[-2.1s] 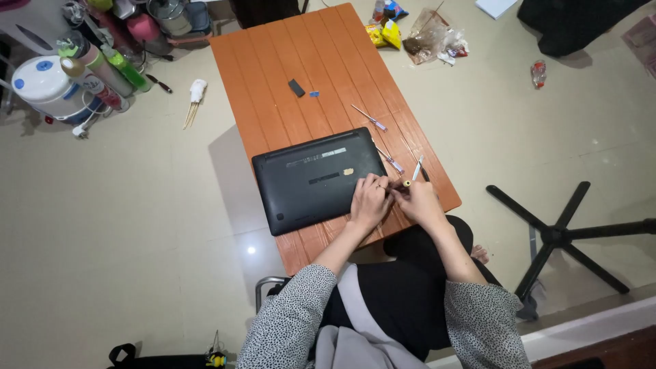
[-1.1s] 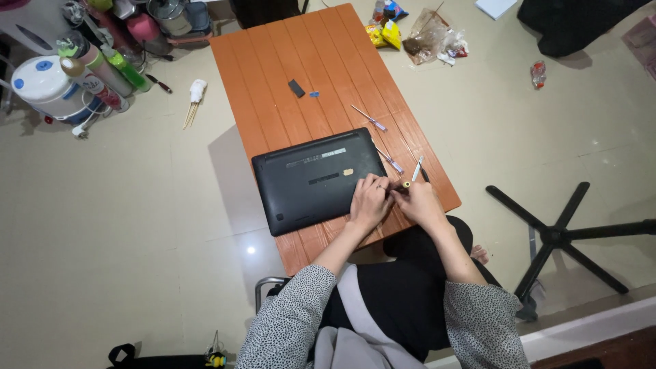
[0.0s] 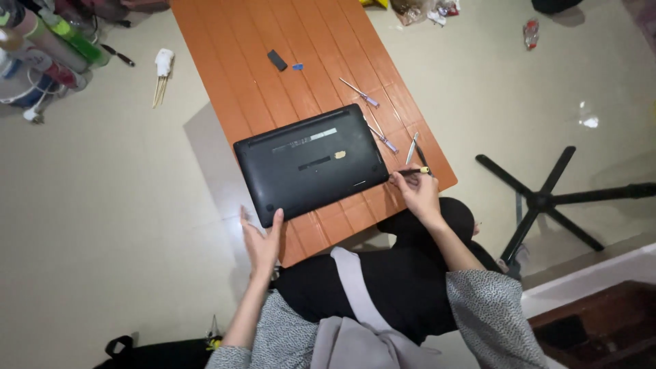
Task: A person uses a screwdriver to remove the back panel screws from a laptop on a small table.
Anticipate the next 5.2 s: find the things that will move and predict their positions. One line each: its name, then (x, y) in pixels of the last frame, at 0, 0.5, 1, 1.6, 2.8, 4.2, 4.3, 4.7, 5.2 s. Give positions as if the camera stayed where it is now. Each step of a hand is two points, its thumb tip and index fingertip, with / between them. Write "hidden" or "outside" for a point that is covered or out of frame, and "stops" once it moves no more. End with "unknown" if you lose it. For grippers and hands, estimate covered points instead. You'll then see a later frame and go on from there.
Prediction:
black screwdriver with yellow cap: (411, 172) (411, 177) (398, 178) (539, 185) (455, 190) (438, 216) (438, 216) (418, 180) (404, 174)
black laptop: (312, 164) (312, 164) (312, 164) (312, 164) (312, 164) (312, 164) (312, 164) (324, 151) (328, 150)
small orange table: (310, 105) (310, 105) (310, 105) (310, 105) (326, 101) (347, 111) (348, 110) (343, 91) (343, 91)
left hand: (282, 213)/(243, 209) (288, 203)/(260, 203) (286, 199)/(258, 197) (283, 197)/(259, 195) (173, 198)/(164, 192) (252, 169)/(258, 185) (251, 166)/(252, 171) (254, 159)/(248, 151) (256, 139)/(257, 139)
right hand: (393, 175)/(394, 173) (395, 180)/(396, 174) (392, 182)/(389, 177) (508, 167)/(509, 166) (452, 178)/(452, 178) (441, 220)/(442, 222) (438, 218)/(442, 222) (414, 164)/(410, 154) (398, 159)/(394, 161)

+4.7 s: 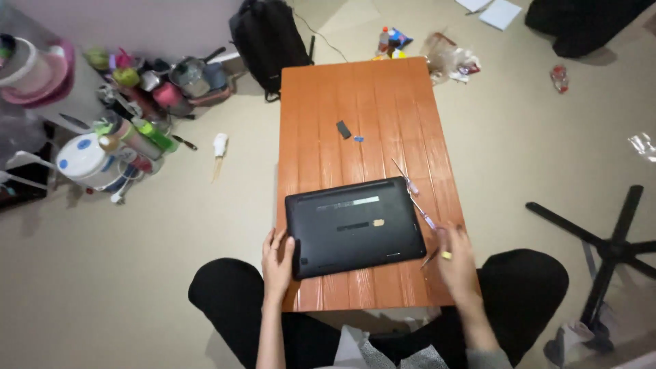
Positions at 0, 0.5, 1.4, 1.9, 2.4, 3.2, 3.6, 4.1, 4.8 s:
black screwdriver with yellow cap: (447, 251) (433, 243) (443, 216) (450, 228) (454, 197) (451, 260) (449, 259) (446, 264) (442, 263)
screwdriver with clear purple handle: (424, 214) (424, 214) (422, 205) (428, 212) (437, 183) stops
left hand: (292, 239)/(286, 230) (294, 220)/(294, 219) (291, 224)/(282, 214) (292, 223)/(282, 215) (298, 220)/(286, 210) (295, 225)/(283, 216) stops
right hand: (442, 236)/(437, 226) (425, 228)/(422, 230) (420, 218)/(433, 207) (431, 228)/(439, 218) (436, 198)/(446, 187) (441, 249)/(439, 244) (431, 251)/(433, 247) (426, 255)/(430, 254) (425, 259)/(426, 256)

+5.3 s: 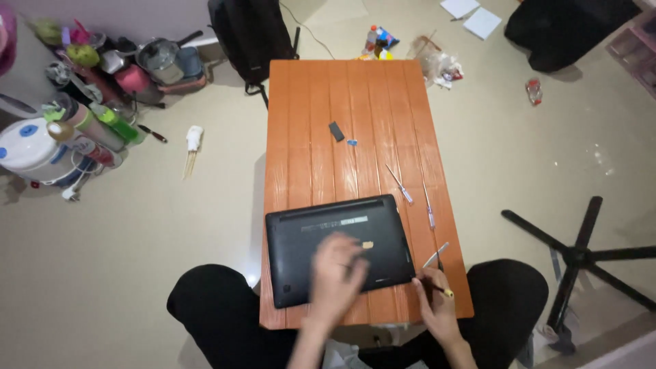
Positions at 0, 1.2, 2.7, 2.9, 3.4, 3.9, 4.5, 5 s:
black screwdriver with yellow cap: (437, 287) (419, 273) (424, 279) (436, 279) (433, 277) (428, 279) (429, 280) (496, 297)
left hand: (364, 265)/(361, 252) (400, 277)/(399, 276) (408, 280)/(409, 278) (413, 281)/(410, 280) (408, 281)/(408, 284) (408, 280)/(406, 279) (409, 276)/(408, 276) (402, 280)/(409, 266)
right hand: (416, 281)/(416, 274) (402, 275)/(404, 271) (415, 286)/(413, 276) (420, 283)/(421, 279) (422, 283)/(428, 280) (419, 287)/(419, 276) (415, 282)/(415, 275) (472, 278)/(471, 277)

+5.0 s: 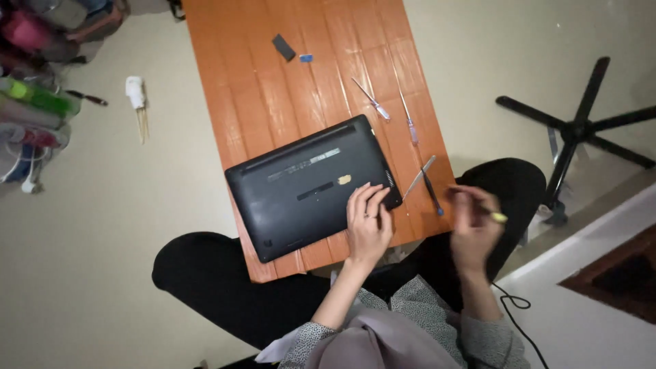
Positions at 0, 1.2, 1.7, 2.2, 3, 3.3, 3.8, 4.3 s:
black screwdriver with yellow cap: (482, 208) (428, 204) (424, 209) (427, 209) (423, 201) (419, 198) (416, 196) (411, 199)
left hand: (382, 204)/(388, 188) (384, 200)/(391, 194) (391, 203)/(392, 195) (390, 201)/(392, 195) (390, 202)/(391, 195) (385, 204)/(391, 197) outside/(419, 367) outside
right hand: (457, 191)/(456, 190) (418, 198)/(415, 197) (411, 198)/(408, 201) (415, 198)/(411, 198) (409, 198)/(404, 202) (415, 197)/(406, 201) (417, 212)/(402, 199) (407, 205)/(398, 202)

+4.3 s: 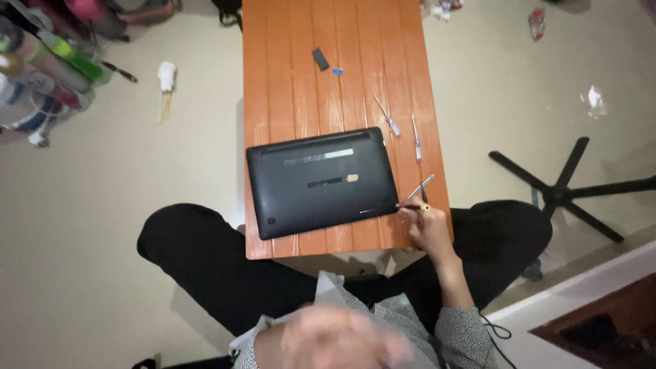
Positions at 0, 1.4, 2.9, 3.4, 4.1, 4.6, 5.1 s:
left hand: (385, 312)/(378, 321) (349, 245)/(325, 220) (387, 218)/(395, 186) stops

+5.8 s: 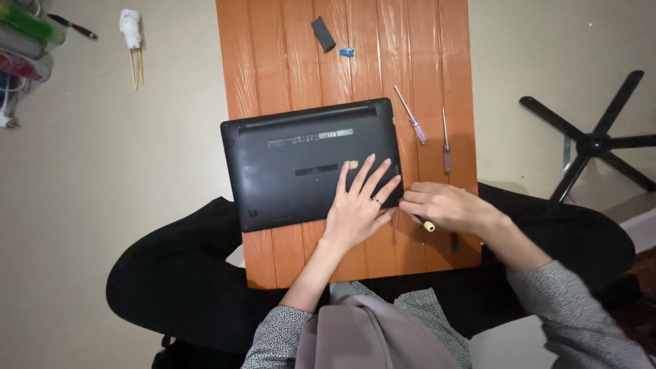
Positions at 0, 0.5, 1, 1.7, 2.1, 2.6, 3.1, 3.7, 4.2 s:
black screwdriver with yellow cap: (420, 219) (416, 221) (412, 209) (423, 203) (426, 198) (432, 200) (430, 207) (417, 218) (415, 222)
left hand: (393, 207)/(400, 175) (392, 209)/(400, 176) (393, 207)/(396, 190) (398, 203)/(397, 201) (397, 200)/(397, 198) (373, 205)/(388, 181) (369, 201)/(387, 181) (373, 197)/(384, 181) (374, 197)/(382, 181)
right hand: (410, 208)/(415, 209) (411, 208)/(406, 205) (418, 202)/(406, 201) (407, 213)/(413, 202) (408, 205)/(406, 199) (406, 201)/(407, 198) (404, 201)/(406, 201) (399, 203)/(399, 206) (403, 208)/(400, 206)

